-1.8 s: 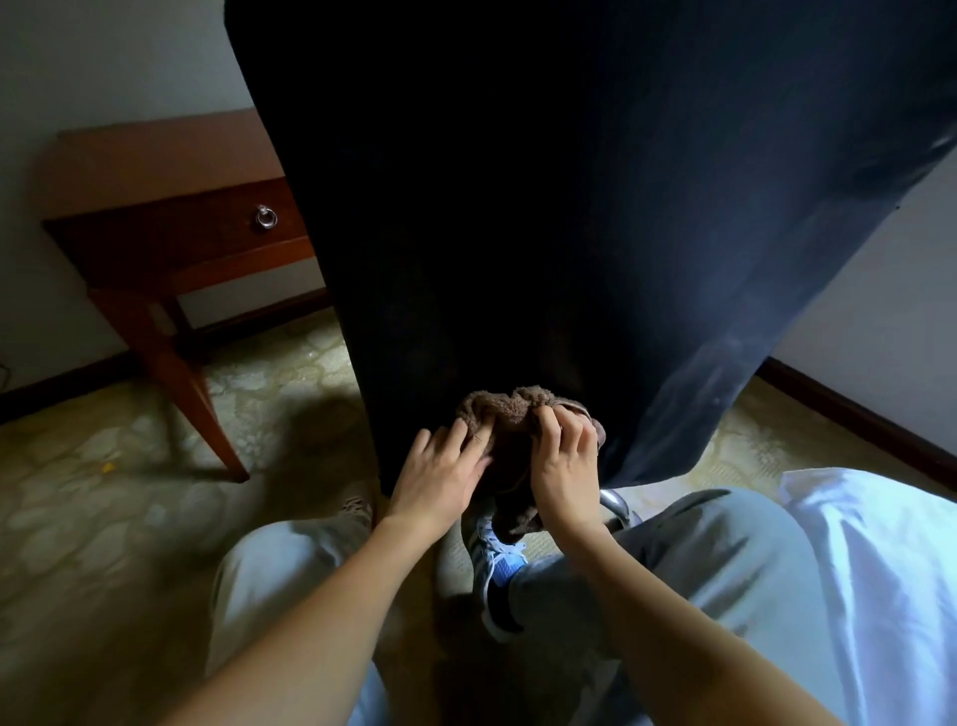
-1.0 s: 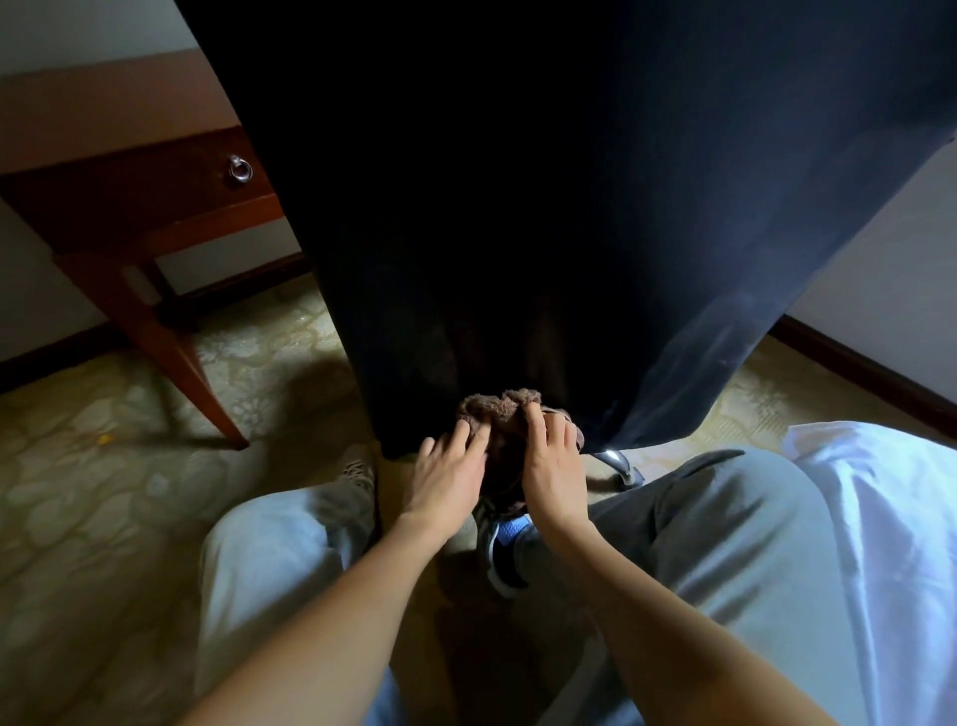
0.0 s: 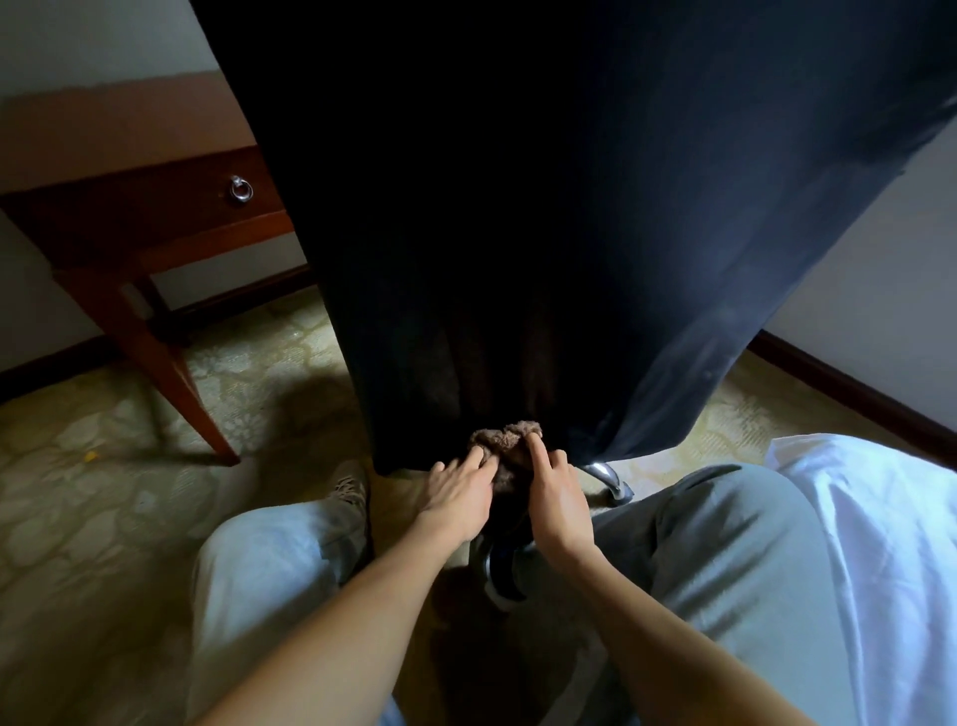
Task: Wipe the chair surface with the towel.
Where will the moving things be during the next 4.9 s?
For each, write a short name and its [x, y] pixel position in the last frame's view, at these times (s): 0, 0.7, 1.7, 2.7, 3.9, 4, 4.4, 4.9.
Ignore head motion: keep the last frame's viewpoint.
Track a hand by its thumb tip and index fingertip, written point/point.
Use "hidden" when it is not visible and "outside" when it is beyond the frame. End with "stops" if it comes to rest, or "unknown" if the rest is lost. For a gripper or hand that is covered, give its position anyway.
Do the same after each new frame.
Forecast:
brown towel: [508, 452] [461, 439] [366, 233] [371, 176] [396, 276] [398, 291] [390, 317] [393, 357]
left hand: [480, 478]/[490, 444] [419, 419]/[425, 367] [275, 132]/[271, 41] [344, 224]/[316, 108] [356, 336]/[346, 253] [359, 349]/[344, 273] [378, 362]/[348, 302] [376, 381]/[349, 361]
right hand: [542, 484]/[535, 430] [493, 397]/[506, 359] [422, 100]/outside [381, 225]/[398, 116] [406, 324]/[421, 259] [411, 338]/[422, 275] [417, 369]/[415, 314] [427, 410]/[413, 354]

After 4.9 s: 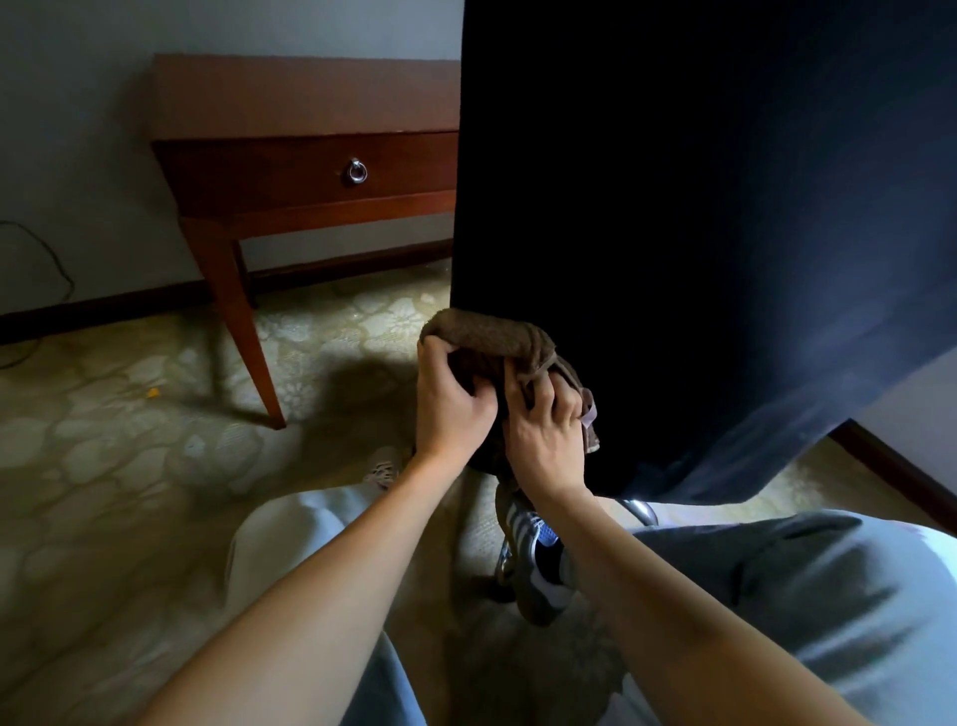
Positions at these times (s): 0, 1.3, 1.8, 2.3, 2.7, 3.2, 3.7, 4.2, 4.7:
brown towel: [498, 359] [490, 422] [485, 446] [485, 462] [485, 460] [490, 438] [506, 387] [551, 300] [627, 186]
left hand: [479, 379]/[462, 356] [457, 429]/[457, 396] [456, 456]/[453, 426] [458, 486]/[451, 475] [463, 482]/[445, 468] [477, 448]/[467, 443] [498, 415]/[488, 375] [536, 342]/[525, 269] [608, 249]/[595, 121]
right hand: [512, 418]/[519, 361] [512, 471]/[505, 425] [509, 490]/[501, 451] [508, 517]/[496, 470] [509, 526]/[497, 472] [509, 501]/[505, 437] [509, 441]/[527, 377] [549, 365]/[587, 282] [621, 256]/[683, 142]

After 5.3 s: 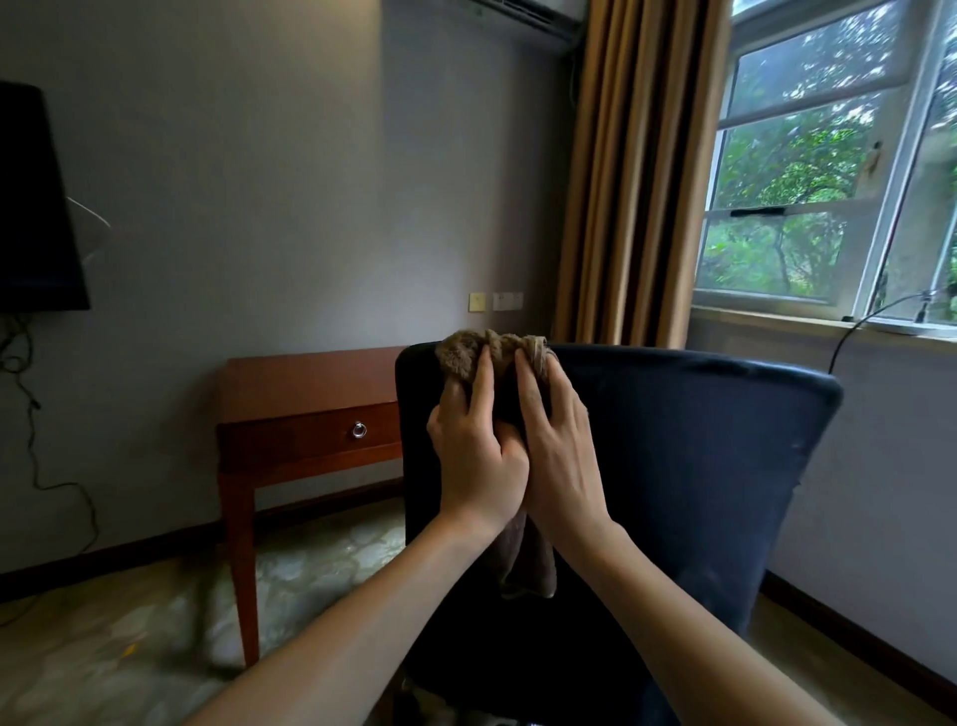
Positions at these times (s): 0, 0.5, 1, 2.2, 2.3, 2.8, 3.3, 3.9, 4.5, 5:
brown towel: [502, 389] [554, 434] [613, 397] [654, 393] [645, 395] [648, 413] [677, 383] [598, 432] [697, 377] [632, 425]
left hand: [495, 420]/[480, 353] [542, 487]/[544, 413] [596, 446]/[597, 378] [637, 442]/[649, 377] [630, 448]/[638, 384] [634, 477]/[644, 409] [667, 442]/[670, 370] [591, 487]/[585, 427] [676, 446]/[691, 372] [603, 489]/[622, 426]
right hand: [504, 421]/[528, 356] [554, 484]/[581, 417] [606, 439]/[638, 377] [631, 449]/[665, 388] [624, 456]/[654, 396] [636, 468]/[666, 414] [666, 438]/[699, 378] [606, 490]/[611, 433] [688, 440]/[718, 377] [645, 493]/[648, 430]

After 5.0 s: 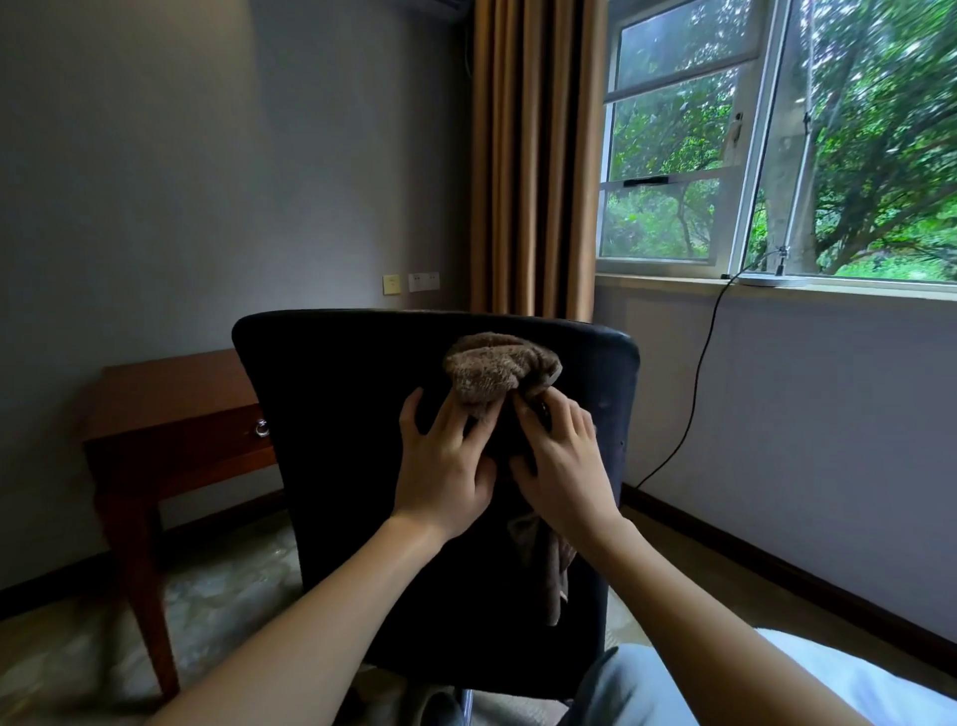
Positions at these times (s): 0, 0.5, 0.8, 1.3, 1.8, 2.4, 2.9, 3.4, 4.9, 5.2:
brown towel: [504, 389] [532, 394] [613, 350] [596, 397] [567, 440] [560, 477] [554, 485] [599, 457] [572, 512] [577, 520]
left hand: [480, 455]/[493, 391] [508, 461]/[523, 394] [586, 418]/[608, 344] [560, 468]/[582, 401] [531, 511]/[549, 448] [517, 545]/[537, 485] [513, 551]/[532, 494] [563, 527]/[577, 471] [530, 557]/[555, 508] [507, 572]/[555, 523]
right hand: [522, 453]/[518, 392] [543, 461]/[552, 393] [608, 405]/[634, 340] [597, 451]/[606, 385] [576, 493]/[581, 433] [571, 528]/[574, 469] [562, 534]/[570, 476] [617, 499]/[622, 448] [548, 541]/[574, 499] [568, 529]/[586, 505]

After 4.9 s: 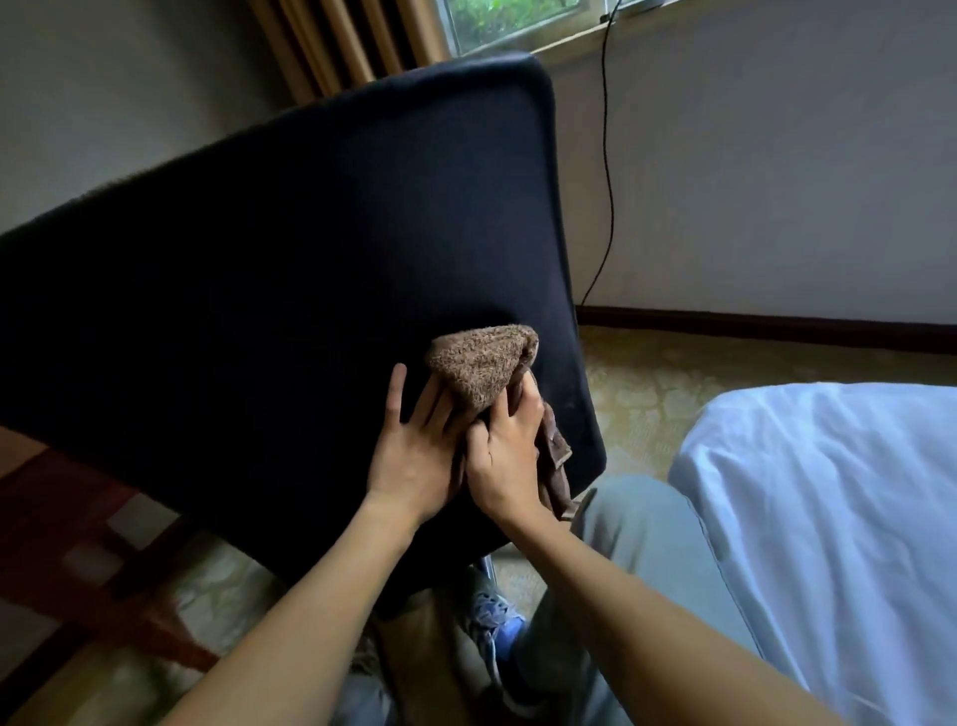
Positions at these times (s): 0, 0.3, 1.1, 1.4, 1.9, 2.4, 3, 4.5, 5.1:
brown towel: [493, 377] [504, 383] [543, 382] [546, 385] [559, 363] [576, 386] [575, 443] [593, 311] [583, 403]
left hand: [464, 445]/[474, 381] [449, 467]/[480, 397] [499, 332]/[528, 311] [530, 308]/[530, 298] [522, 316]/[554, 282] [522, 317]/[558, 280] [524, 313]/[555, 275] [512, 312]/[540, 272] [515, 312]/[542, 277]
right hand: [475, 422]/[492, 362] [491, 401]/[508, 362] [512, 375]/[534, 353] [500, 379]/[529, 356] [524, 352]/[553, 338] [545, 377]/[587, 379] [573, 426]/[594, 440] [572, 304]/[577, 293] [584, 389]/[594, 381]

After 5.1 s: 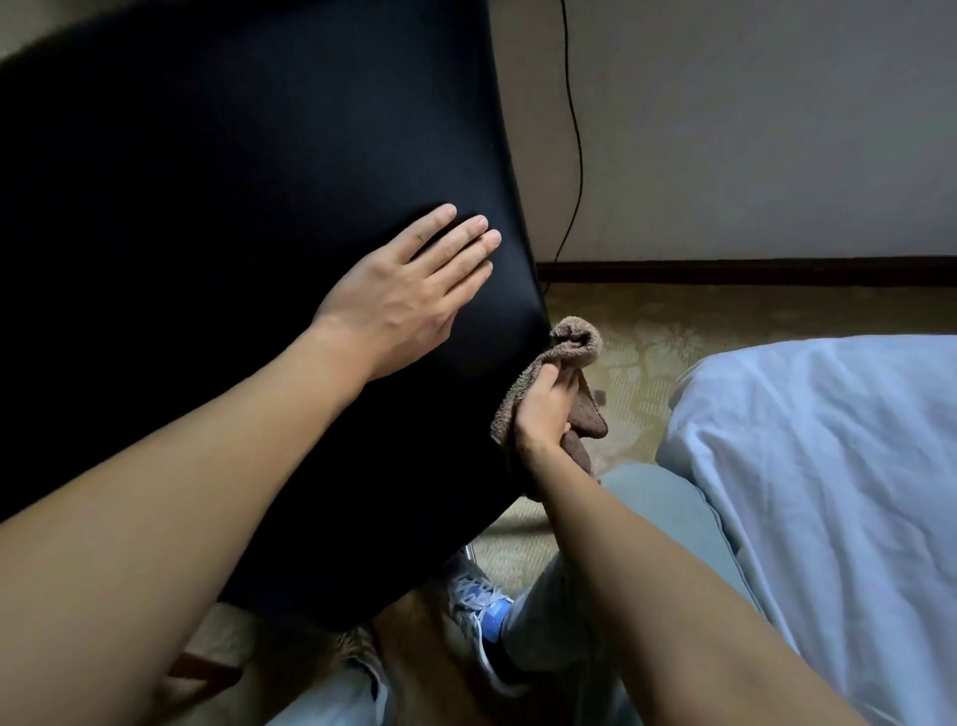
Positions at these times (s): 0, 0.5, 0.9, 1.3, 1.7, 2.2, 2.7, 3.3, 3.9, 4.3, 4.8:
brown towel: [556, 382] [526, 452] [488, 484] [455, 511] [461, 501] [423, 510] [423, 513] [456, 523] [459, 512] [432, 465] [381, 382]
black office swivel chair: [284, 299] [284, 299] [284, 299] [284, 299] [284, 299] [222, 384] [225, 404] [291, 366] [266, 365] [223, 424] [192, 469]
left hand: [464, 293]/[493, 246] [462, 294]/[490, 248] [466, 298]/[488, 254] [471, 294]/[497, 247] [463, 351]/[474, 302] [341, 490]/[365, 432] [358, 481]/[396, 425] [436, 417]/[456, 362] [443, 471]/[446, 413] [364, 529]/[375, 457] [285, 513]/[299, 408]
right hand: [557, 367]/[567, 355] [516, 438]/[530, 435] [482, 472]/[499, 472] [448, 501]/[461, 504] [455, 497]/[466, 492] [407, 505]/[426, 500] [405, 505]/[428, 495] [445, 525]/[452, 512] [411, 522]/[413, 523] [380, 480]/[375, 468] [324, 402]/[320, 388]

